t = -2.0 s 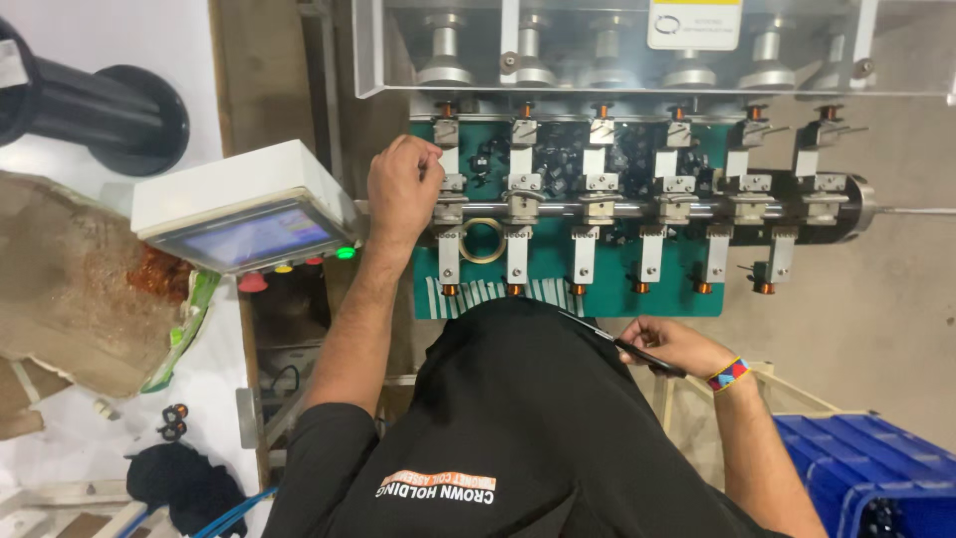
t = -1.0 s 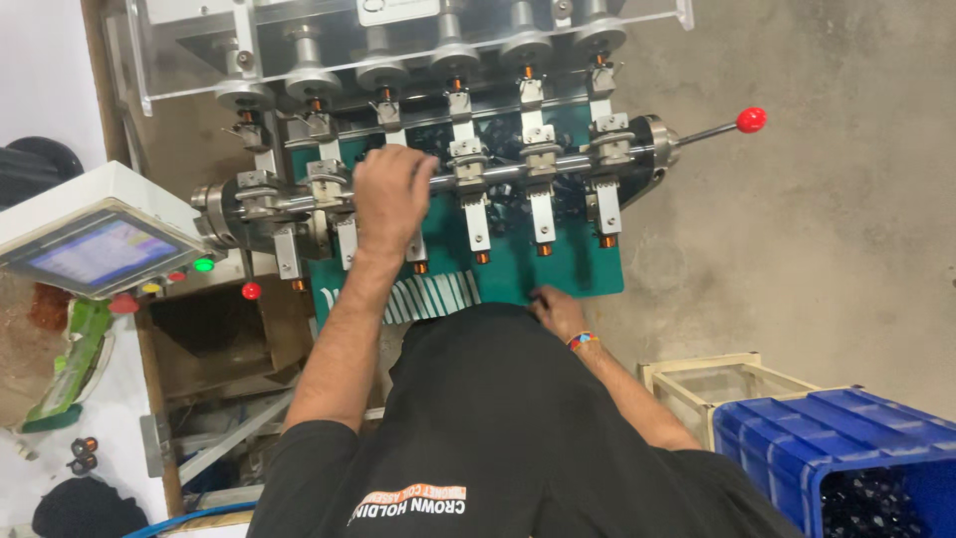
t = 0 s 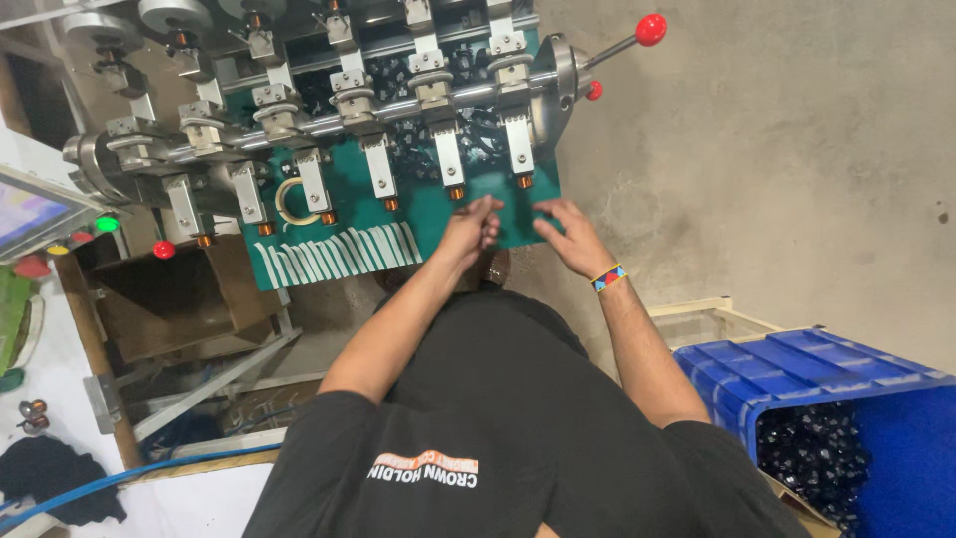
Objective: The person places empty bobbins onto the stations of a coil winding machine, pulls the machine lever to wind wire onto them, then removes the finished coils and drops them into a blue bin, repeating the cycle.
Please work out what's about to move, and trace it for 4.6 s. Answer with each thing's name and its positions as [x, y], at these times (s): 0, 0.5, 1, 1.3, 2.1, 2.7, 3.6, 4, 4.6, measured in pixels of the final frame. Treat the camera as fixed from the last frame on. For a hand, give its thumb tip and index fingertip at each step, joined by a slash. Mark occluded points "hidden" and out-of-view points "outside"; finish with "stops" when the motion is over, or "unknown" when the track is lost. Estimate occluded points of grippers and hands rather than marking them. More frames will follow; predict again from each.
copper coil on black bobbin: [524, 181] [478, 232] [354, 284] [342, 247] [341, 226] [335, 270] [338, 260] [342, 274] [370, 257]
white tape strip: [411, 242] [411, 242] [411, 242] [411, 242] [411, 242] [411, 242] [381, 268] [370, 267] [389, 249]
left hand: [495, 186]/[509, 196] [458, 263]/[459, 235] [372, 290]/[377, 264] [359, 257]/[363, 237] [351, 236]/[348, 225] [354, 279]/[329, 258] [359, 274]/[353, 244] [352, 280]/[369, 265] [368, 271]/[361, 224]
right hand: [531, 222]/[531, 203] [497, 218]/[490, 247] [390, 257]/[394, 292] [370, 289]/[367, 301] [446, 248]/[447, 244] [397, 219]/[395, 209] [382, 287]/[389, 292] [363, 271]/[364, 269] [399, 273]/[401, 247]

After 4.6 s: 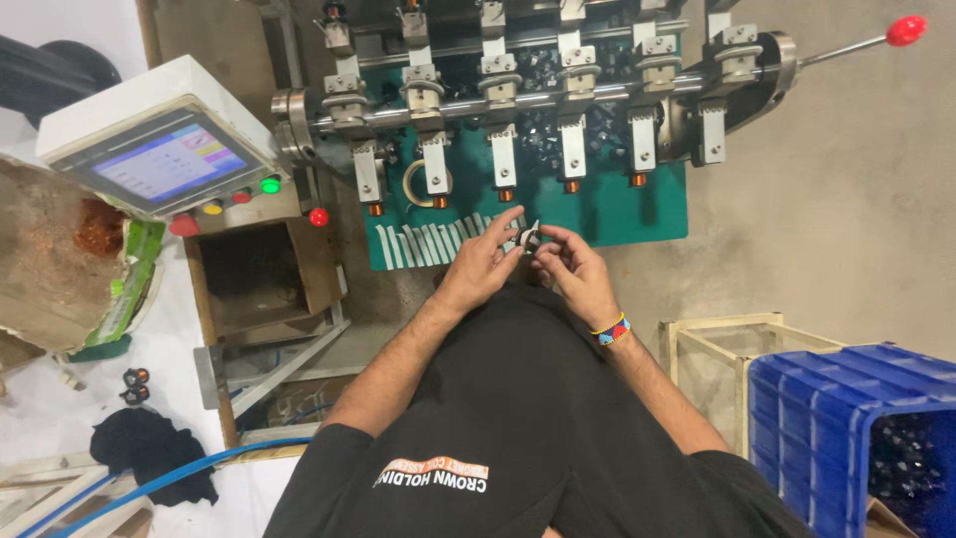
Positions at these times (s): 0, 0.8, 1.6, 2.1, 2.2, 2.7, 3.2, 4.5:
copper coil on black bobbin: [529, 239] [609, 222] [609, 212] stops
copper coil on black bobbin: [638, 179] hidden [612, 183] [537, 253] [525, 252] [508, 203] [526, 195] [500, 232]
white tape strip: [523, 229] [523, 229] [523, 229] [523, 229] [523, 229] [523, 229] [523, 229] [518, 268]
left hand: [520, 253]/[519, 206] [617, 208]/[640, 177] [621, 217]/[618, 220] [528, 272]/[535, 242] [515, 265]/[521, 238] [499, 209]/[504, 197] [516, 206]/[515, 193] [502, 259]/[497, 217]
right hand: [544, 257]/[544, 233] [598, 221]/[602, 209] [616, 175]/[594, 190] [544, 233]/[552, 270] [536, 228]/[543, 269] [516, 269]/[507, 285] [544, 267]/[537, 279] [505, 240]/[499, 219]

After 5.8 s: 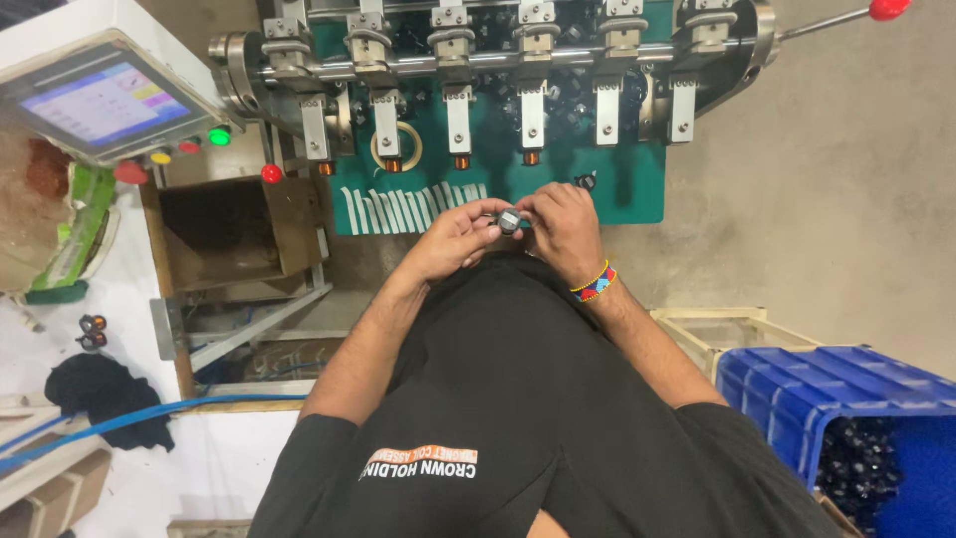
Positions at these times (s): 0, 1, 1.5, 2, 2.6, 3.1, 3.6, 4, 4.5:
copper coil on black bobbin: [508, 221] [612, 192] [608, 184] stops
copper coil on black bobbin: [532, 157] [532, 157] [532, 157] [532, 157] [492, 237] [518, 184] [476, 197] [445, 232] [453, 209]
white tape strip: [482, 191] [482, 191] [482, 191] [482, 191] [482, 191] [482, 191] [482, 191] [482, 191] [476, 247]
left hand: [498, 230]/[512, 209] [507, 163]/[530, 126] [509, 169]/[494, 137] [521, 182]/[535, 193] [485, 259]/[507, 227] [519, 200]/[510, 171] [472, 209]/[462, 198] [451, 247]/[438, 230] [461, 240]/[455, 188]
right hand: [526, 214]/[522, 209] [590, 192]/[606, 182] [557, 200]/[560, 184] [555, 165]/[545, 159] [515, 223]/[514, 255] [535, 233]/[528, 240] [519, 226]/[518, 211] [466, 178]/[470, 173] [465, 217]/[464, 198]

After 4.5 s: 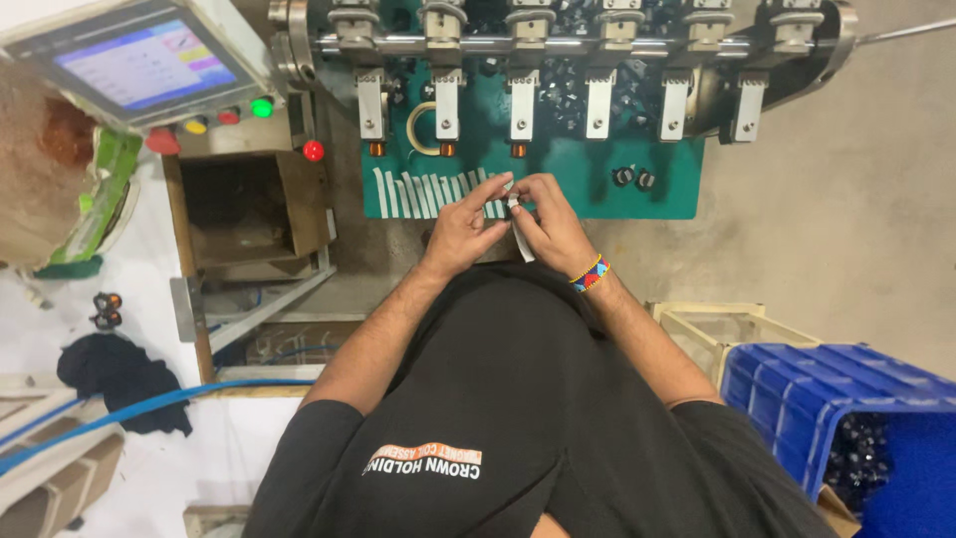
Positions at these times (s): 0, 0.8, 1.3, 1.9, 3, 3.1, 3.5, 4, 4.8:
copper coil on black bobbin: [509, 199] [545, 198] [588, 196] [593, 232] [603, 178] stops
copper coil on black bobbin: [518, 149] [518, 149] [518, 149] [518, 149] [522, 170] [515, 198] [529, 192] [573, 174] [490, 209]
white tape strip: [521, 238] [542, 196] [584, 189] hidden hidden hidden hidden hidden hidden
left hand: [502, 229]/[501, 176] [520, 213]/[530, 190] [560, 210]/[560, 157] [548, 221]/[543, 189] [499, 199]/[494, 177] [505, 216]/[509, 185] [518, 207]/[529, 179] [554, 192]/[554, 160] [491, 223]/[473, 193]
right hand: [512, 207]/[512, 187] [567, 206]/[564, 201] [598, 204]/[596, 180] [575, 238]/[587, 218] [531, 166]/[517, 191] [531, 184]/[522, 217] [548, 195]/[539, 231] [582, 205]/[575, 222] [499, 171]/[498, 156]

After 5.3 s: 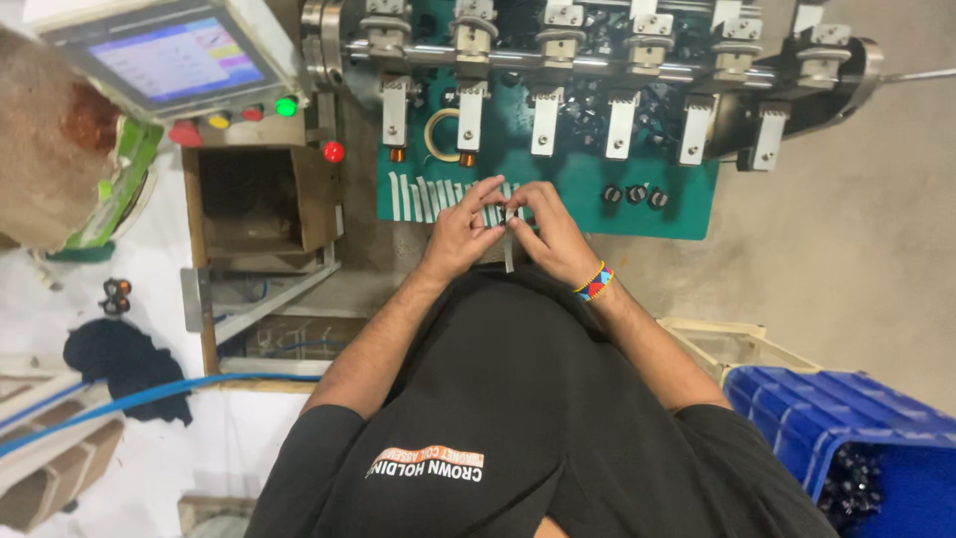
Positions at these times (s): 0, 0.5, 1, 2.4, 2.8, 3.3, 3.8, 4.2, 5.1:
copper coil on black bobbin: [506, 212] [519, 193] [567, 224] [600, 201] stops
copper coil on black bobbin: [468, 158] [468, 158] [468, 158] [468, 158] [470, 163] [501, 237] [554, 195] [537, 195] [508, 208]
copper coil on black bobbin: [397, 154] [397, 154] [397, 154] [410, 172] hidden hidden hidden hidden [424, 145]
white tape strip: [508, 247] [530, 214] [572, 223] hidden hidden hidden hidden hidden hidden
white tape strip: [516, 204] [516, 204] [516, 204] [516, 204] [516, 204] [516, 204] [516, 204] [516, 204] [520, 245]
left hand: [501, 232]/[498, 179] [517, 212]/[519, 178] [551, 226]/[568, 215] [433, 149]/[433, 148] [472, 184]/[478, 188] [501, 258]/[514, 229] [537, 206]/[540, 179] [518, 201]/[513, 190] [502, 237]/[496, 190]
right hand: [513, 221]/[513, 203] [543, 244]/[537, 249] [588, 222]/[589, 212] [539, 214]/[545, 195] [473, 152]/[460, 165] [521, 216]/[521, 250] [560, 233]/[546, 251] [553, 223]/[552, 211] [511, 221]/[511, 201]

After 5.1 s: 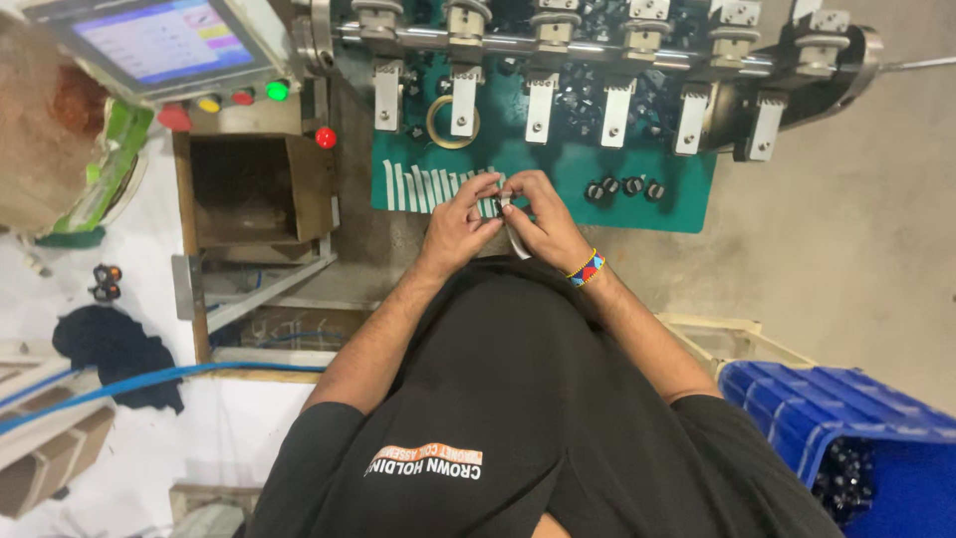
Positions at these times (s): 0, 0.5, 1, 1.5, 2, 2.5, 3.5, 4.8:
copper coil on black bobbin: [500, 196] [500, 184] [499, 210] [531, 239] [605, 202] [605, 209] [625, 199] [625, 199]
copper coil on black bobbin: [417, 131] [417, 131] [417, 131] [417, 131] [417, 131] [417, 131] [417, 131] [574, 225]
white tape strip: [514, 235] [504, 202] [500, 207] [535, 238] [597, 202] [594, 210] hidden hidden
left hand: [496, 226]/[490, 179] [490, 197]/[494, 168] [483, 216]/[506, 201] [520, 239]/[547, 214] [530, 213]/[537, 215] [491, 213]/[498, 215] [441, 145]/[424, 134] [555, 226]/[560, 210]
right hand: [504, 209]/[505, 189] [518, 230]/[515, 233] [518, 204]/[518, 195] [533, 253]/[531, 227] [600, 213]/[598, 195] [595, 218]/[595, 204] [517, 239]/[520, 223] [574, 236]/[579, 200]

